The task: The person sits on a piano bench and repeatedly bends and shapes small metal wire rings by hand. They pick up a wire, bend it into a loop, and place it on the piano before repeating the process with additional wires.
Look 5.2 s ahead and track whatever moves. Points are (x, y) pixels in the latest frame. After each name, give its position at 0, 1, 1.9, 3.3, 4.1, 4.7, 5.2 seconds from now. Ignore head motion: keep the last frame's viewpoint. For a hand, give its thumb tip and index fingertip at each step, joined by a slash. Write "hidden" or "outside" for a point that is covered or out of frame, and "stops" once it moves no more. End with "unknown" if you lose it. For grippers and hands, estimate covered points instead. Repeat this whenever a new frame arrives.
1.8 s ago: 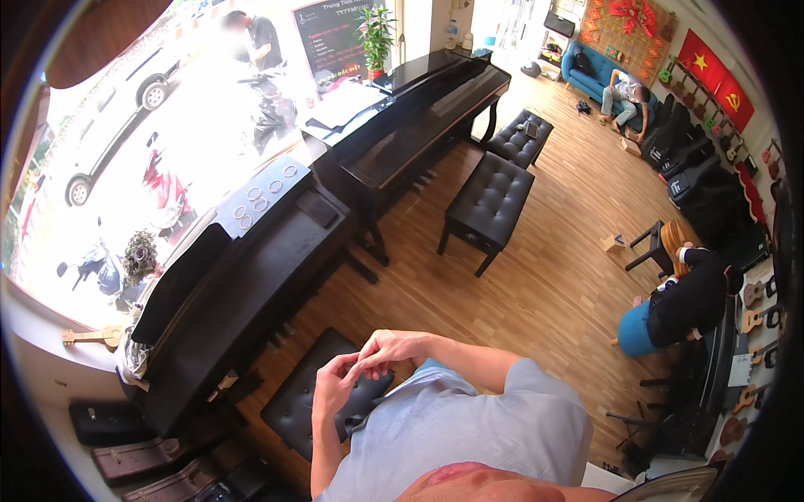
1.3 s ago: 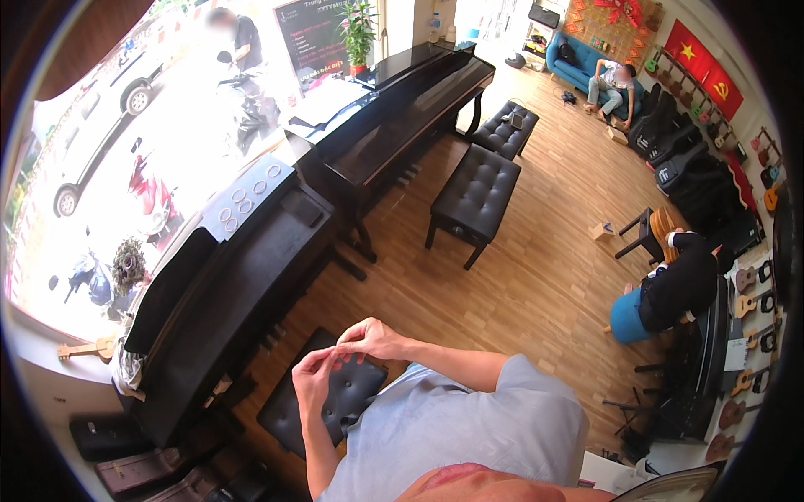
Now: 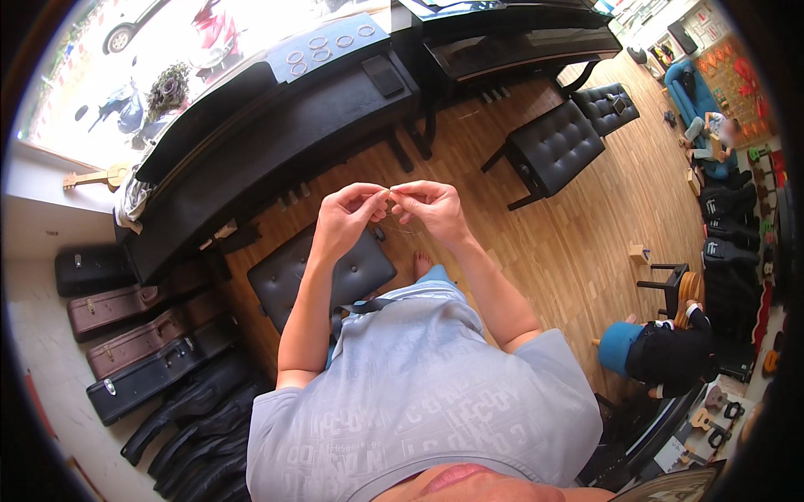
thin metal wire (guitar string): (388, 200) (396, 213) (393, 202) (386, 213) (365, 191) (404, 191) (429, 198)
left hand: (382, 194)/(385, 192) (389, 198)/(393, 197) (386, 196)/(389, 193) (377, 209)/(380, 207) (356, 185)/(361, 183) (395, 182)/(396, 183) (411, 195)/(408, 200)
right hand: (399, 198)/(393, 189) (407, 219)/(395, 215) (402, 203)/(399, 200) (392, 206)/(393, 208) (393, 227)/(381, 232) (470, 197)/(444, 197) (489, 158)/(480, 156)

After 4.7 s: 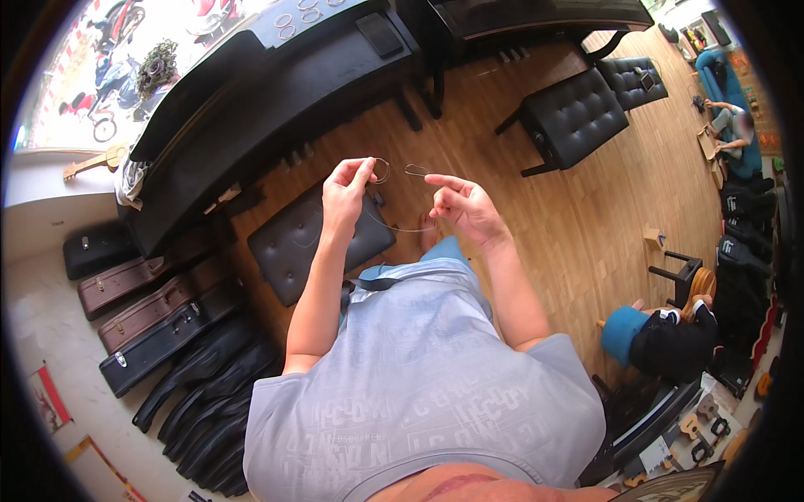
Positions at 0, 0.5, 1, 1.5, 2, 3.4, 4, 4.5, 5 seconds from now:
thin metal wire (guitar string): (381, 173) (411, 178) (388, 188) (346, 245) (342, 287) (381, 258) (390, 239) (403, 246) (375, 247)
left hand: (370, 162)/(374, 163) (391, 176)/(388, 181) (393, 225)/(389, 225) (335, 253)/(337, 258) (339, 241)/(353, 239) (365, 241)/(369, 250) (374, 223)/(379, 238) (399, 222)/(394, 242) (368, 241)/(359, 253)
right hand: (456, 183)/(428, 179) (486, 134)/(477, 131) (474, 136)/(462, 130) (454, 208)/(442, 205) (338, 312)/(331, 284) (437, 276)/(431, 275) (467, 256)/(460, 255) (430, 271)/(425, 263) (392, 248)/(397, 246)

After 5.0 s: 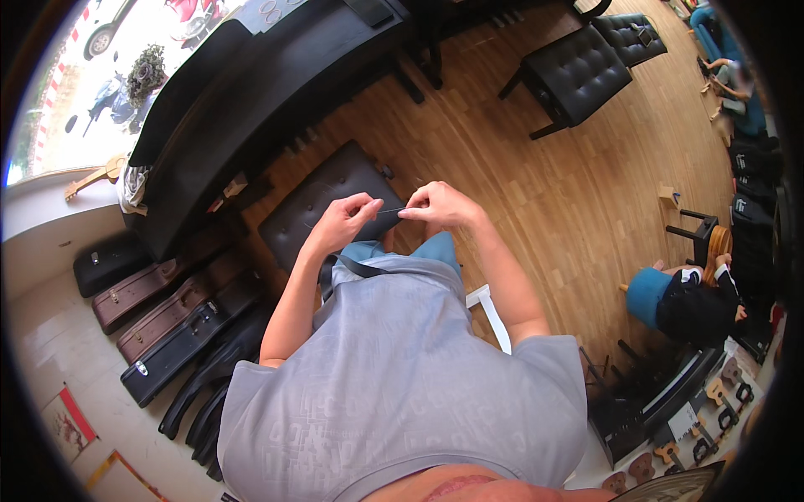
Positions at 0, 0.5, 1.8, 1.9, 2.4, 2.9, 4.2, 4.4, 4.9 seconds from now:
thin metal wire (guitar string): (387, 210) (308, 195) (298, 196) (298, 199) (300, 216) (298, 217) (312, 209) stops
left hand: (379, 202)/(370, 218) (305, 188)/(317, 190) (283, 188)/(295, 199) (284, 190)/(295, 201) (285, 201)/(295, 215) (282, 204)/(291, 218) (299, 195)/(310, 204) stops
right hand: (405, 209)/(411, 209) (309, 201)/(311, 196) (335, 180)/(330, 175) (336, 178)/(332, 175) (313, 208)/(309, 203) (313, 209)/(306, 202) (317, 205)/(317, 202) (318, 203)/(314, 201) (321, 210)/(315, 204)

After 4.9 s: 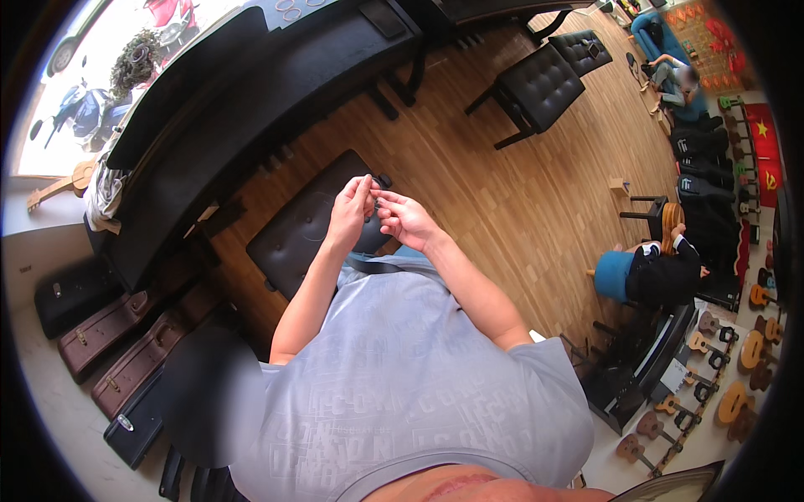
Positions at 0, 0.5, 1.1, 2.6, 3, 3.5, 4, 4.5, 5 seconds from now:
thin metal wire (guitar string): (374, 198) (378, 197) (381, 196) (415, 185) (458, 173) (476, 165) (460, 172) (394, 198) (395, 194)
left hand: (365, 178)/(375, 186) (371, 183)/(381, 193) (375, 183)/(384, 193) (412, 179)/(410, 192) (447, 169)/(448, 183) (469, 161)/(472, 173) (450, 162)/(455, 172) (387, 179)/(396, 190) (388, 184)/(400, 188)
right hand: (384, 196)/(372, 193) (381, 201)/(377, 197) (385, 202)/(384, 188) (421, 181)/(418, 195) (479, 141)/(467, 148) (486, 151)/(477, 148) (471, 162)/(460, 162) (403, 196)/(394, 198) (405, 190)/(399, 195)

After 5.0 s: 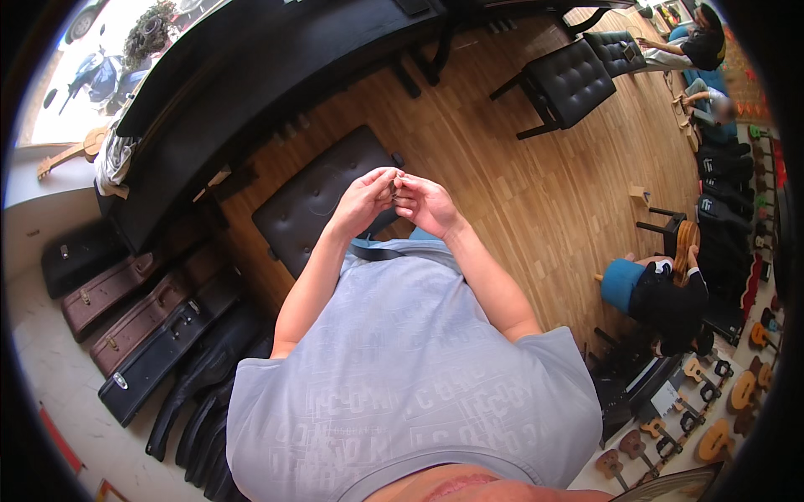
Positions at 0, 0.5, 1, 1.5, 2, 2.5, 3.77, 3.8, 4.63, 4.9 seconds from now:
thin metal wire (guitar string): (396, 181) (424, 180) (416, 179) (419, 183) (435, 192) (418, 173) (417, 166) (417, 167) (430, 174) (432, 170)
left hand: (389, 170)/(402, 175) (420, 164)/(433, 165) (411, 163)/(428, 168) (414, 174)/(421, 171) (433, 191)/(433, 199) (417, 172)/(423, 177) (404, 162)/(408, 158) (406, 163)/(406, 156) (422, 176)/(426, 171) (426, 178)/(428, 171)
right hand: (406, 178)/(400, 182) (420, 174)/(416, 172) (419, 171)/(411, 176) (445, 146)/(430, 157) (433, 153)/(421, 162) (426, 177)/(428, 160) (422, 177)/(416, 179) (422, 177)/(416, 179) (440, 170)/(433, 172) (439, 170)/(433, 173)

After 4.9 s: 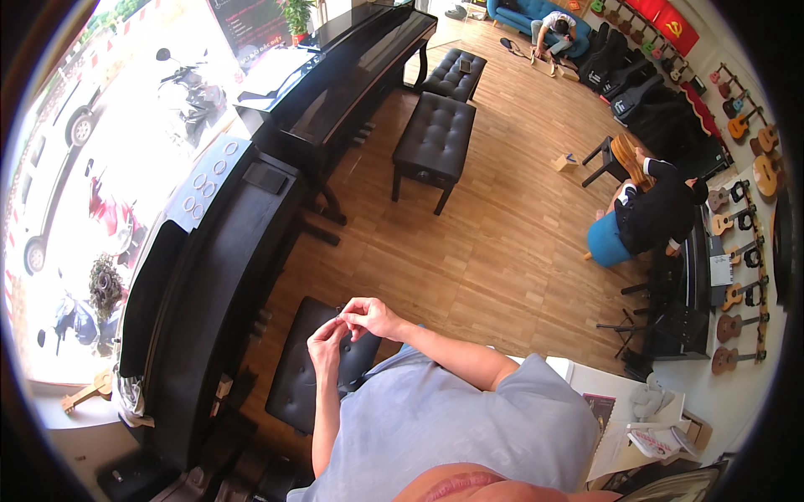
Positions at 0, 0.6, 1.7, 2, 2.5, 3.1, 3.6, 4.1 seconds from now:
left hand: (343, 324)/(342, 317) (329, 328)/(333, 315) (341, 337)/(343, 332) (335, 333)/(336, 329) (335, 320)/(337, 315) (337, 313)/(343, 305) (331, 313)/(336, 308) (323, 312)/(330, 312)
right hand: (344, 314)/(343, 319) (348, 306)/(348, 310) (353, 311)/(354, 314) (351, 316)/(352, 319) (350, 305)/(348, 308) (347, 298)/(346, 300) (343, 301)/(340, 303) (338, 303)/(336, 304)

